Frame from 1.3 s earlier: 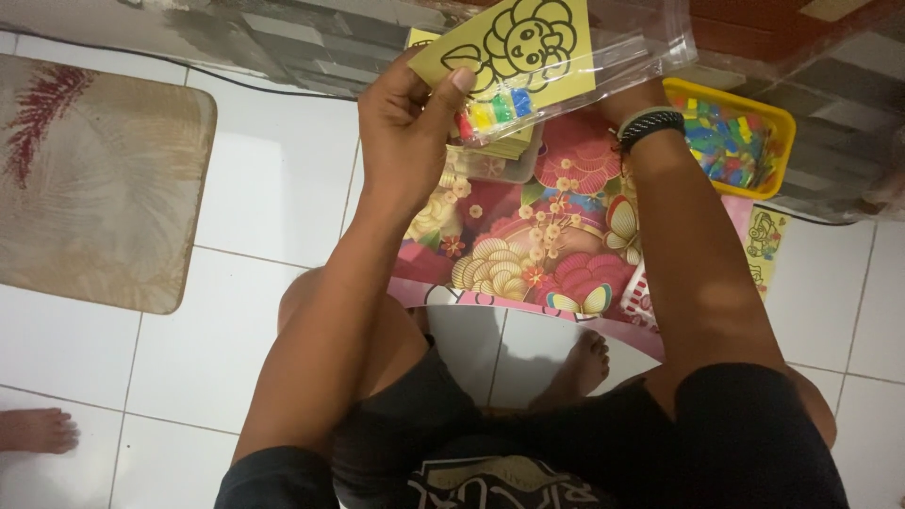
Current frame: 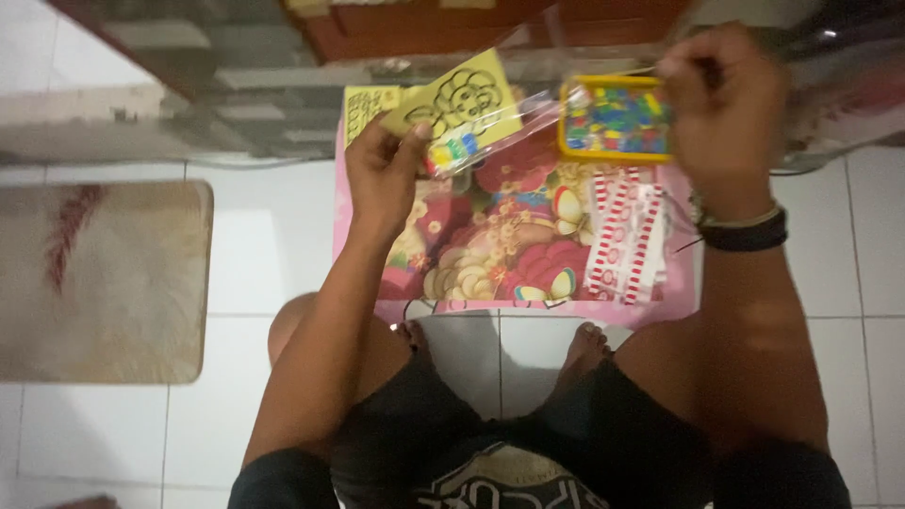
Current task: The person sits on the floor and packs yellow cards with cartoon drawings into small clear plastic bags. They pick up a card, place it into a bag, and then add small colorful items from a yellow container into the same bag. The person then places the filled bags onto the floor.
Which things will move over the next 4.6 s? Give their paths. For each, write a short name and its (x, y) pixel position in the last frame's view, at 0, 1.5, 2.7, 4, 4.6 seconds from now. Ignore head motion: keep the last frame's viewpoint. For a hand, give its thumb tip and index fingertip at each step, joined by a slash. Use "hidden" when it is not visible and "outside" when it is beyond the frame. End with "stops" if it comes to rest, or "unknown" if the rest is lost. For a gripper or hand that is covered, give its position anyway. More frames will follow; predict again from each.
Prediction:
clear bag with yellow flower card and colorful packets: (460, 113) (511, 142) (485, 132) (511, 162) (509, 207)
left hand: (425, 125)/(424, 134) (477, 152)/(451, 179) (507, 165)/(470, 127) (493, 166)/(466, 98) (496, 169)/(498, 152)
right hand: (667, 58)/(675, 62) (559, 147)/(566, 140) (541, 147)/(528, 144) (546, 143)/(550, 133) (532, 157)/(530, 145)

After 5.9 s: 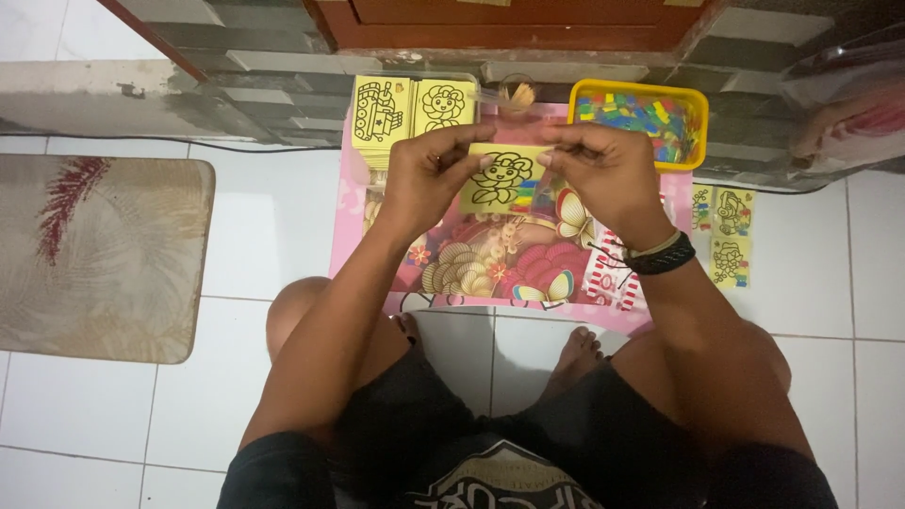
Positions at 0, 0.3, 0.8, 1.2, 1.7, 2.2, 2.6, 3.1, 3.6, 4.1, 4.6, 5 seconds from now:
clear bag with yellow flower card and colorful packets: (505, 180) (503, 175) (516, 183) (515, 169) (589, 161) outside (706, 272) (677, 256) (693, 250) (688, 252) (699, 248) (687, 257)
left hand: (489, 162)/(497, 135) (483, 159)/(491, 139) (488, 163)/(487, 148) (485, 156)/(479, 141) (537, 158)/(530, 146) (562, 212)/(558, 204) (527, 224)/(524, 215) (546, 219)/(540, 214) (571, 236)/(570, 229) (714, 200)/(722, 202) stops
right hand: (539, 157)/(540, 129) (533, 160)/(534, 150) (546, 144)/(550, 130) (551, 140)/(554, 132) (611, 165)/(621, 175) outside (705, 277)/(709, 274) (688, 271)/(682, 276) (655, 271)/(677, 258) (651, 267)/(675, 257) (691, 265)/(712, 258) (678, 276)/(724, 271)

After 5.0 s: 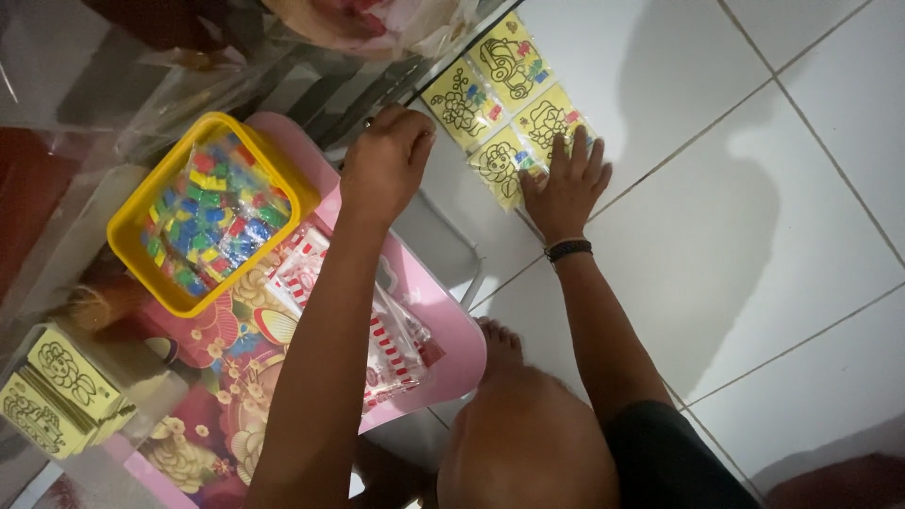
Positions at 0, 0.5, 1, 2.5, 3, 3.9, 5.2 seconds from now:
red-and-white striped pack of plastic bags: (382, 339) (382, 339) (382, 339) (382, 339) (382, 339) (207, 431) (301, 398)
left hand: (428, 138)/(427, 132) (432, 141)/(431, 132) (431, 139)/(430, 129) (139, 463)/(130, 442) outside/(107, 486) (229, 393)/(236, 381) (299, 373)/(294, 383)
right hand: (526, 173)/(559, 135) (504, 176)/(515, 138) (504, 175)/(512, 138) (409, 289)/(414, 242) (352, 253)/(314, 205) (106, 457)/(111, 452) (268, 264)/(271, 262)

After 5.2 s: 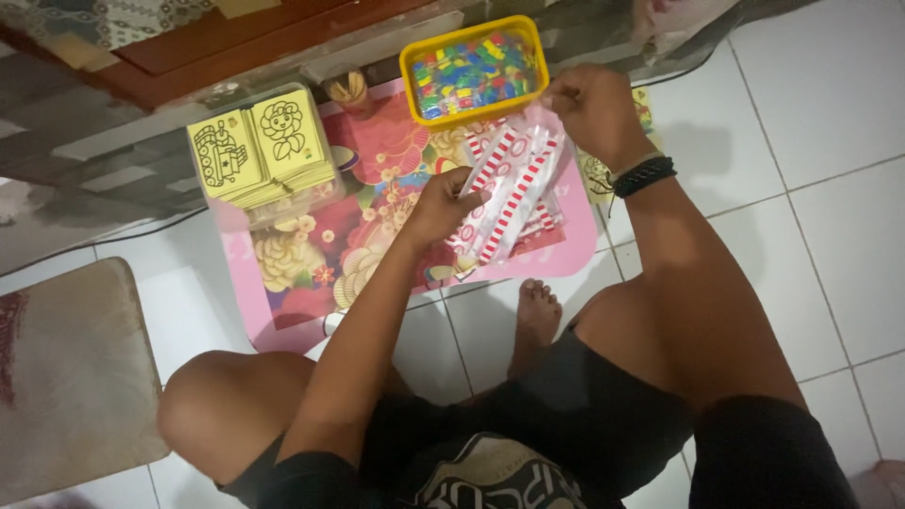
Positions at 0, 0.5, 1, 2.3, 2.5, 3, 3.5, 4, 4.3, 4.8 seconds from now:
red-and-white striped pack of plastic bags: (509, 191) (523, 184) (508, 159) stops
small clear plastic bag: (537, 124) (554, 63) (392, 128) (320, 142) (338, 178) (344, 163) (354, 200) (358, 206) (349, 205) (255, 259)
left hand: (489, 191)/(482, 197) (508, 188)/(499, 164) (322, 136)/(322, 126) (313, 161)/(317, 145) (325, 168)/(318, 152) (311, 180)/(319, 176) (367, 207)/(315, 113) (347, 209)/(348, 155) (339, 194)/(347, 184) (208, 255)/(240, 250)
right hand: (546, 95)/(543, 97) (618, 20)/(610, 22) (458, 66)/(458, 69) (321, 148)/(325, 148) (328, 144)/(329, 122) (335, 115)/(336, 131) (343, 189)/(354, 189) (348, 172)/(351, 171) (341, 167)/(339, 164) (301, 177)/(289, 144)

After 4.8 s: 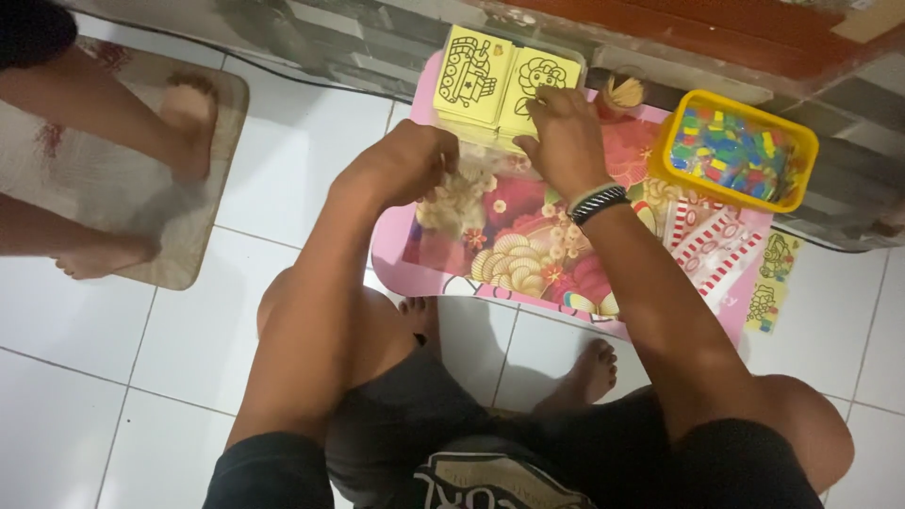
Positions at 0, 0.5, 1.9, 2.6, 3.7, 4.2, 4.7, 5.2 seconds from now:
small clear plastic bag: (455, 198) (443, 197) (453, 193) (456, 194) (570, 247) (586, 244) (575, 241) (584, 237)
yellow flower drawing card: (542, 85) (542, 85) (542, 85) (533, 92) (693, 155) (672, 182) (669, 178) (673, 173)
left hand: (420, 168)/(447, 181) (408, 170)/(435, 181) (422, 167)/(440, 174) (430, 165)/(445, 175) (570, 207)/(584, 215) (575, 199)/(595, 202) (573, 204)/(597, 191) (593, 195)/(621, 149)
right hand: (516, 141)/(528, 106) (557, 120)/(549, 121) (523, 136)/(552, 74) (525, 122)/(561, 64) (717, 166)/(737, 182) (695, 182)/(728, 194) (692, 179)/(723, 186) (703, 170)/(744, 186)

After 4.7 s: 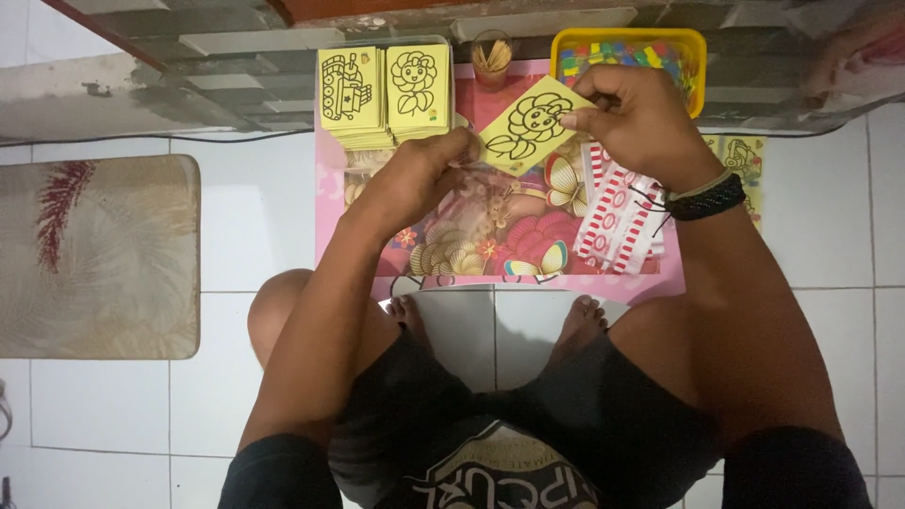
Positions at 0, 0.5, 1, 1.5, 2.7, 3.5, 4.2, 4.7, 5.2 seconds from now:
small clear plastic bag: (470, 212) (471, 207) (479, 208) (474, 205) (480, 199) (495, 205) (489, 197) (473, 182) (462, 159)
yellow flower drawing card: (533, 126) (530, 120) (513, 157) (498, 161) (481, 187) (495, 207) (489, 204) (472, 190) (461, 171)
left hand: (458, 178)/(470, 160) (466, 165)/(473, 114) (479, 178)/(491, 158) (483, 163)/(483, 129) (489, 153)/(479, 88) (492, 172)/(495, 156) (482, 161)/(478, 157) (461, 151)/(461, 150) (454, 128)/(455, 123)
right hand: (562, 119)/(589, 116) (567, 107)/(603, 110) (539, 143)/(559, 147) (529, 140)/(543, 141) (507, 170)/(501, 136) (510, 158)/(508, 152) (560, 90)/(555, 84) (575, 87)/(571, 51) (617, 21)/(618, 19)

